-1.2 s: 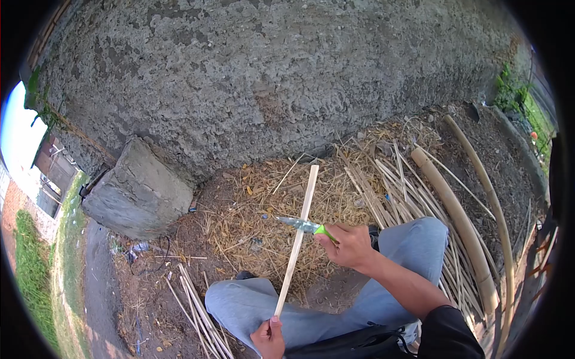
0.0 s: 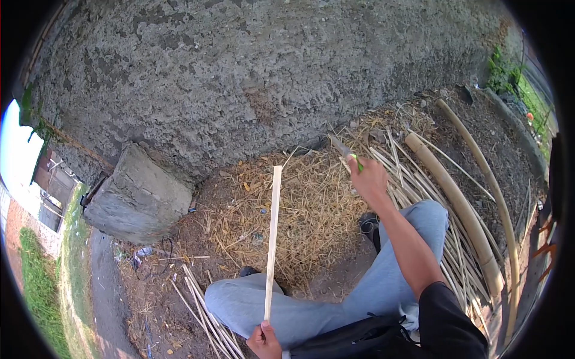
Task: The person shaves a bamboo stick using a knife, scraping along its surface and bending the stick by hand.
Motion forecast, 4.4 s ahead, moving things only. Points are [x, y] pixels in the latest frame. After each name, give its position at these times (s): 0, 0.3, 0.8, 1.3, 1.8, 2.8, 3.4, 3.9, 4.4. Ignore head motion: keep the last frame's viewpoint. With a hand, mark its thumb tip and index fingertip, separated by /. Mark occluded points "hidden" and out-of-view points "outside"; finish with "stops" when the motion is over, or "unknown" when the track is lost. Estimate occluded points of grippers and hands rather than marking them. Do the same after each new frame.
flat pale bamboo stick: [272, 244] [279, 254] [275, 246] [276, 245] [273, 248] [268, 250] [274, 250] [279, 248] [281, 251]
knife with green handle: [349, 154] [333, 179] [297, 233] [290, 236] [291, 209] [288, 250] [293, 228] [285, 255] [315, 184]
left hand: [267, 323]/[270, 329] [260, 313]/[263, 321] [267, 301]/[271, 306] [270, 306]/[271, 306] [262, 324]/[265, 327] [261, 324]/[265, 326] [267, 320]/[270, 322] [270, 317]/[272, 319] [270, 325]/[271, 326]
right hand: [346, 163]/[353, 174] [335, 185]/[339, 191] [302, 241]/[305, 236] [296, 241]/[302, 233] [297, 218]/[304, 215] [294, 256]/[299, 249] [295, 240]/[304, 234] [290, 255]/[299, 249] [313, 197]/[321, 198]

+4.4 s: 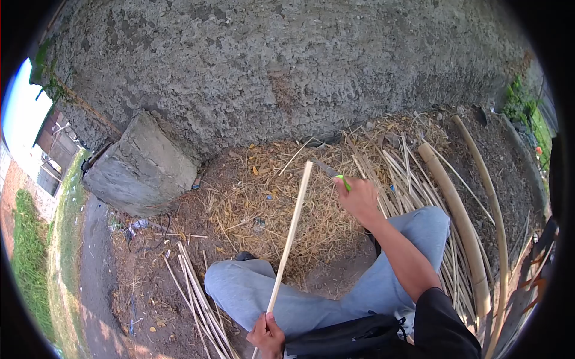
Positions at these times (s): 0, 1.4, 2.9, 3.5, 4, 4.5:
flat pale bamboo stick: [289, 240] [298, 233] [294, 229] [299, 232] [302, 234] [297, 234]
knife with green handle: [335, 175] [313, 213] [304, 246] [303, 248] [326, 190] [328, 185]
left hand: [269, 315]/[269, 316] [276, 308]/[277, 314] [275, 306]/[278, 309] [275, 307]/[281, 311] [277, 310]/[282, 315] [274, 311]/[279, 318]
right hand: [332, 188]/[339, 190] [320, 215]/[326, 211] [310, 253]/[315, 244] [310, 247]/[317, 238] [327, 205]/[333, 202] [331, 195]/[337, 194]

